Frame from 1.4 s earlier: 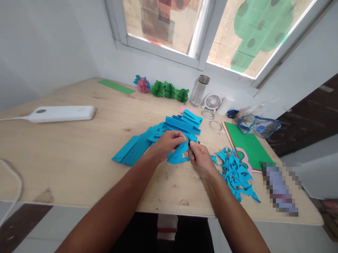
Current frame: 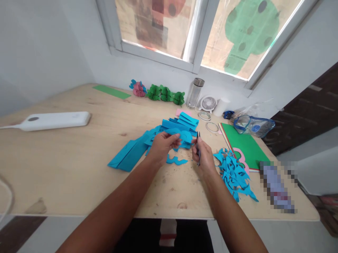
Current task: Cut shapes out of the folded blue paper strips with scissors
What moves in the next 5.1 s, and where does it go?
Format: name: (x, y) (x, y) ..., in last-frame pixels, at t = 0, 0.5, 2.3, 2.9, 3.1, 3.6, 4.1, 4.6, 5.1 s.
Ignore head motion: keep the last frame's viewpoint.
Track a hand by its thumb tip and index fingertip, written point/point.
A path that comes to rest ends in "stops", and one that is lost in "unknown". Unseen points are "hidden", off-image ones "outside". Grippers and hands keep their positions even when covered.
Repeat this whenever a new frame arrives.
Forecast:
small black scissors: (199, 146) (190, 151) (192, 149) (191, 150) (190, 149) stops
left hand: (183, 135)/(179, 138) (183, 133)/(179, 134) (186, 135)/(183, 138) (188, 136)/(186, 141) (190, 139)/(186, 145) (188, 140)/(184, 148) (188, 140)/(183, 147) stops
right hand: (197, 138)/(192, 145) (190, 140)/(185, 150) (193, 140)/(187, 148) (192, 140)/(188, 150) (191, 140)/(189, 154) (190, 141)/(187, 153) stops

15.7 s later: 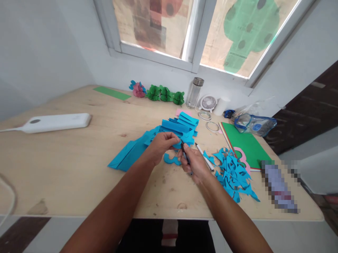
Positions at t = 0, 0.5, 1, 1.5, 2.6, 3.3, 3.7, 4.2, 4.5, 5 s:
small black scissors: (184, 150) (185, 150) (185, 151) (185, 151) (186, 150) (200, 142) stops
folded blue paper piece: (185, 139) (186, 140) (186, 140) (184, 140) (185, 140) (188, 139) (186, 144) (186, 148) (183, 139) (183, 140)
left hand: (182, 140)/(177, 144) (183, 140)/(178, 143) (182, 141)/(177, 145) (182, 142)/(178, 146) (183, 141)/(178, 145) (185, 146)/(182, 142) (184, 141)/(183, 144) (188, 149)/(182, 149) (183, 139)/(177, 140) (182, 137)/(178, 138)
right hand: (184, 143)/(180, 155) (184, 143)/(181, 155) (184, 143)/(180, 155) (184, 143)/(179, 155) (185, 142)/(181, 154) (192, 140)/(193, 145) (191, 143)/(197, 149) (189, 144)/(191, 147) unknown

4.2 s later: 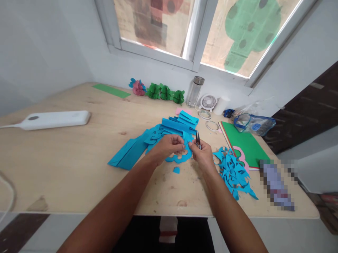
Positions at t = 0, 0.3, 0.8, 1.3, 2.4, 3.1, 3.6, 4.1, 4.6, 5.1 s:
small black scissors: (198, 141) (199, 141) (200, 140) (193, 145) (188, 148) stops
folded blue paper piece: (186, 146) (184, 137) (183, 138) (182, 132) (189, 134) stops
left hand: (188, 147)/(182, 147) (183, 138)/(178, 138) (182, 136)/(178, 136) (179, 131)/(173, 133) (186, 139)/(184, 143) stops

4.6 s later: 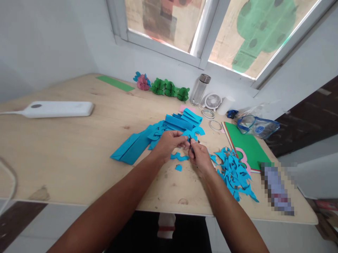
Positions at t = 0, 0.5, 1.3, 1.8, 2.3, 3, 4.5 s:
right hand: (192, 139)/(192, 156) (191, 139)/(190, 153) (191, 139)/(187, 151) (192, 138)/(187, 149) (192, 138)/(187, 149) stops

